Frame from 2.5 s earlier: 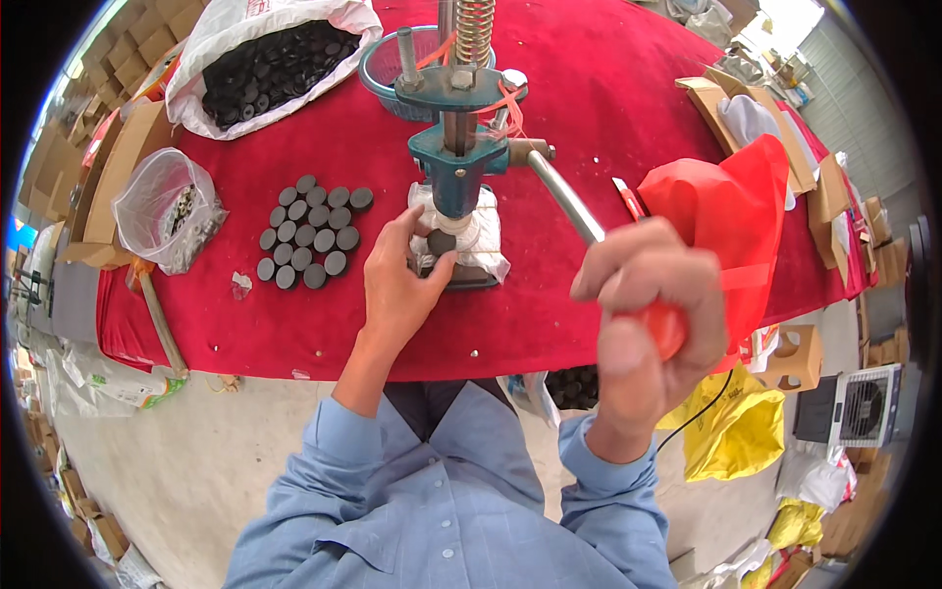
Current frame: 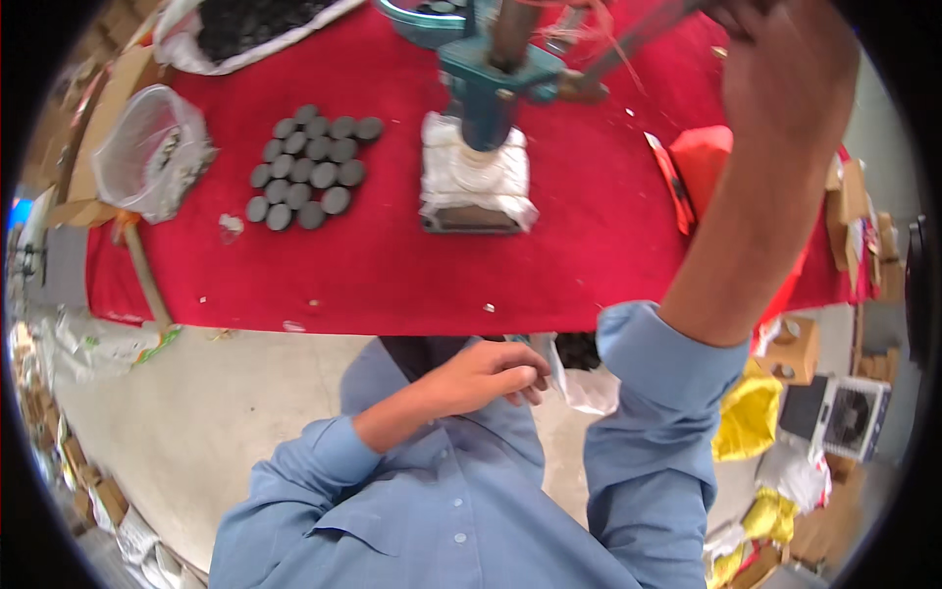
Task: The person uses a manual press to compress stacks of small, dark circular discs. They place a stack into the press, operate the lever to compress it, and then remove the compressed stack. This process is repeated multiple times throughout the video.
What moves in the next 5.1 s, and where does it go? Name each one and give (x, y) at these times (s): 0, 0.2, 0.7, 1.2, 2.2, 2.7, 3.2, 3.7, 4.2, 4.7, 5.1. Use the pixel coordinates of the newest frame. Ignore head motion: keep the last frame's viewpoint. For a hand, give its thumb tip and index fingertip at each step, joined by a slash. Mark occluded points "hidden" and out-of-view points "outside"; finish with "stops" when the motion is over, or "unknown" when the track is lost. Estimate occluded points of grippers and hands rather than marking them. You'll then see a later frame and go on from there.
steel press lever with red ball knob: (648, 32) (666, 13) (684, 21) (692, 10) (676, 165) (618, 211) (721, 131) (723, 125) (623, 203) (717, 146) (713, 132)
dark round disc: (336, 200) (336, 200) (336, 200) (463, 176) (466, 175) (498, 173) (536, 172) (581, 172) stops
dark round disc: (311, 215) (311, 215) (312, 210) (365, 240) (365, 240) (371, 246) (457, 176) (470, 168) hidden hidden hidden
dark round disc: (368, 128) (368, 128) (368, 128) (368, 128) (368, 128) (368, 128) (368, 128) (368, 128) (376, 122) (461, 173) (467, 170)
left hand: (532, 376)/(546, 377) (325, 252)/(319, 232) (330, 222)/(315, 203) (483, 177)/(450, 130) (487, 179)/(453, 128) (378, 266)/(374, 234) (464, 189)/(429, 140) (495, 178)/(451, 122) (387, 146)/(385, 118) (462, 190)/(440, 140) (495, 179)/(460, 122)

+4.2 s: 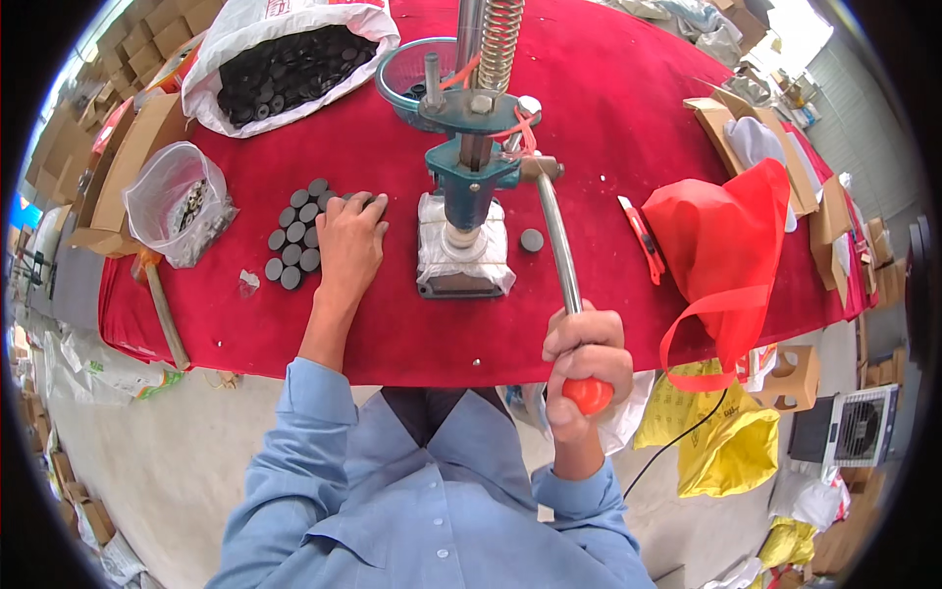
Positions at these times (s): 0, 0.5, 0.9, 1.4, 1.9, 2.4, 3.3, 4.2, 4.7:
steel press lever with red ball knob: (565, 268) (605, 219) (597, 211) (572, 266) (570, 269) (605, 173) (565, 269) (597, 178) (563, 274)
dark round disc: (372, 205) (442, 251) (446, 249) hidden hidden hidden (514, 232) stops
dark round disc: (356, 248) (356, 248) (356, 248) (356, 248) (359, 247) (447, 245) hidden (493, 223) (493, 223)
dark round disc: (348, 227) (348, 227) (348, 227) (348, 227) (348, 227) (348, 227) (360, 232) (446, 247) hidden
left hand: (381, 225)/(379, 200) (446, 265)/(426, 221) (473, 254)/(441, 206) (427, 260)/(410, 226) (366, 266)/(358, 243) (457, 256)/(429, 217) (368, 247)/(362, 220) (470, 253)/(445, 208) (339, 260)/(326, 241)
right hand: (541, 404)/(564, 364) (622, 275)/(622, 241) (624, 251)/(627, 234) (549, 397)/(569, 348) (549, 389)/(569, 345) (655, 140)/(617, 149) (538, 404)/(557, 353) (725, 132)/(632, 151) (590, 413)/(560, 361)

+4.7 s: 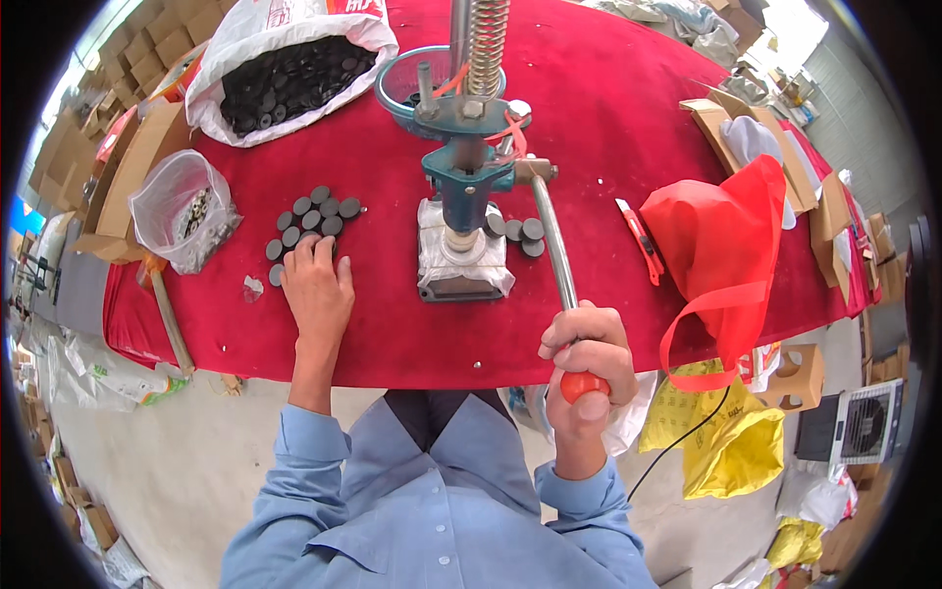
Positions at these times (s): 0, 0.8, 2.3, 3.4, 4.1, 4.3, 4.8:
steel press lever with red ball knob: (561, 268) (593, 173) (577, 240) (555, 263) (563, 264) (569, 259) (590, 187)
dark round disc: (327, 247) (448, 246) hidden hidden hidden hidden hidden
dark round disc: (311, 264) (311, 264) hidden hidden (360, 285) (368, 287) (453, 249)
left hand: (343, 260)/(330, 241) (456, 255)/(427, 211) (444, 255)/(425, 218) (361, 254)/(335, 211) (379, 293)/(375, 268) (379, 292)/(375, 265) (466, 250)/(440, 201)
right hand: (589, 406)/(559, 354) (693, 130)/(613, 168) (592, 334)/(555, 309) (593, 398)/(560, 352) (599, 392)/(565, 345) (608, 373)/(572, 333) (680, 161)/(617, 202)

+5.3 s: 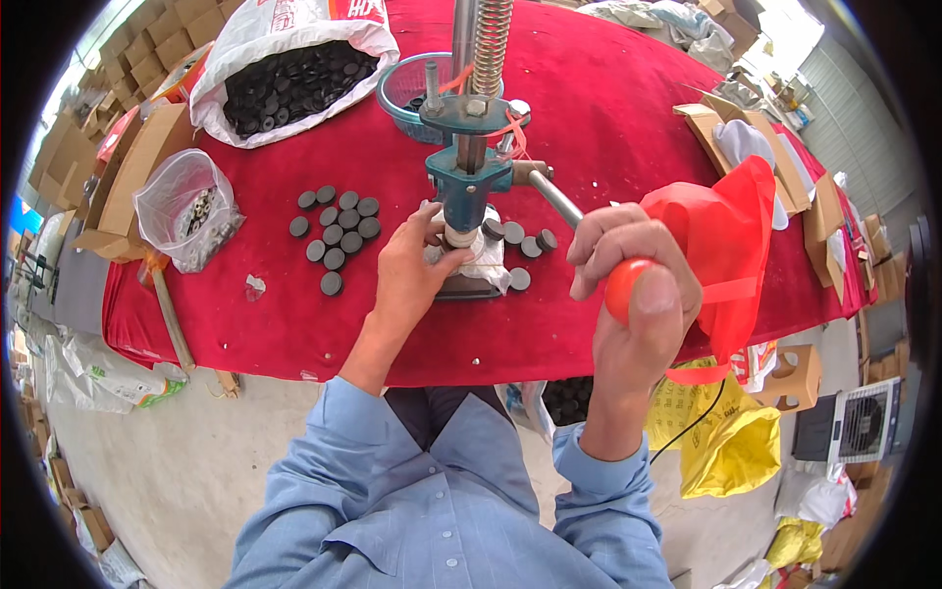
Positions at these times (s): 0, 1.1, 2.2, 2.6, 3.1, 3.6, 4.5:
steel press lever with red ball knob: (577, 218) (580, 194) (565, 253) (584, 190) (584, 187) (579, 202) (563, 251)
dark round disc: (369, 227) (445, 243) hidden hidden hidden hidden hidden
dark round disc: (331, 283) (331, 283) (343, 288) (438, 240) (453, 242) (450, 243) hidden
left hand: (468, 253)/(443, 207) (445, 259)/(428, 222) (353, 293)/(339, 265) (445, 250)/(420, 206) (466, 254)/(447, 209) (473, 253)/(449, 207) (353, 263)/(347, 240)
right hand: (642, 276)/(592, 266) (674, 188)/(605, 219) (594, 360)/(561, 331) (666, 172)/(600, 217) (671, 178)/(602, 215) (652, 241)/(593, 244) (606, 363)/(566, 326)

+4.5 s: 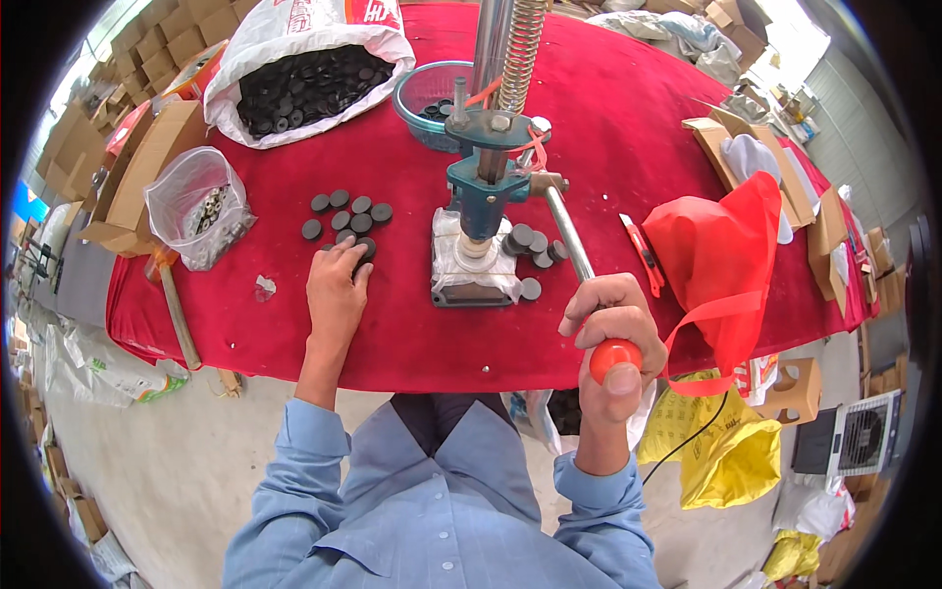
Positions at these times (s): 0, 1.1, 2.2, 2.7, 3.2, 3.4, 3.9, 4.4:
steel press lever with red ball knob: (580, 262) (578, 273) (586, 246) (576, 263) (601, 203) (602, 216) (573, 271) (597, 227)
dark round disc: (344, 237) (344, 237) (344, 237) (373, 253) (468, 252) (467, 249) hidden hidden
dark round disc: (331, 253) (331, 253) (331, 253) (331, 253) (331, 253) (331, 253) (330, 254) (433, 261)
left hand: (366, 267)/(360, 245) (413, 275)/(387, 238) (454, 265)/(436, 225) (379, 262)/(374, 242) (478, 262)/(456, 217) (480, 261)/(456, 210) (334, 255)/(327, 235) (438, 271)/(424, 235)
right hand: (619, 370)/(579, 335) (606, 392)/(571, 350) (652, 341)/(590, 316) (616, 374)/(574, 340) (683, 196)/(617, 228) (674, 253)/(612, 257) (599, 394)/(564, 352) (665, 278)/(605, 275)

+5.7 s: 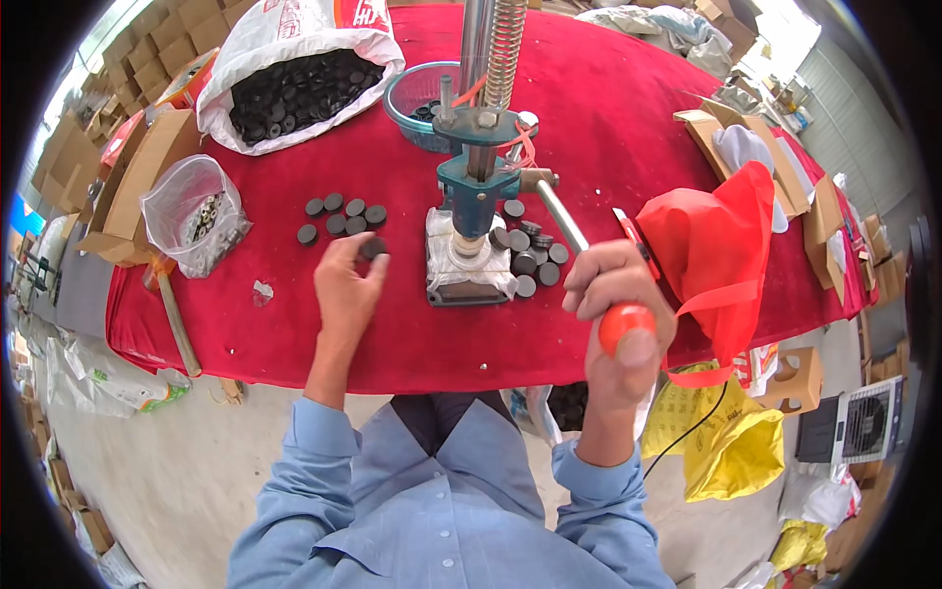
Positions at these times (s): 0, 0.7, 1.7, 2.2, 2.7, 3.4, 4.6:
steel press lever with red ball knob: (578, 243) (585, 199) (585, 230) (587, 198) (562, 268) (587, 215) (564, 263)
dark round disc: (372, 249) (452, 252) hidden hidden hidden hidden hidden
dark round disc: (375, 214) (375, 214) (442, 255) (453, 251) hidden hidden hidden
dark round disc: (355, 225) (355, 225) (355, 225) (355, 225) (353, 230) (446, 257) hidden
left hand: (380, 257)/(371, 235) (468, 256)/(452, 220) (441, 271)/(432, 230) (468, 259)/(451, 211) (360, 237)/(349, 215) (453, 268)/(434, 227) (337, 237)/(325, 217)
right hand: (638, 337)/(582, 305) (669, 221)/(602, 234) (649, 301)/(590, 282) (659, 220)/(602, 237) (597, 403)/(554, 347) (662, 261)/(597, 255) (596, 394)/(557, 336)

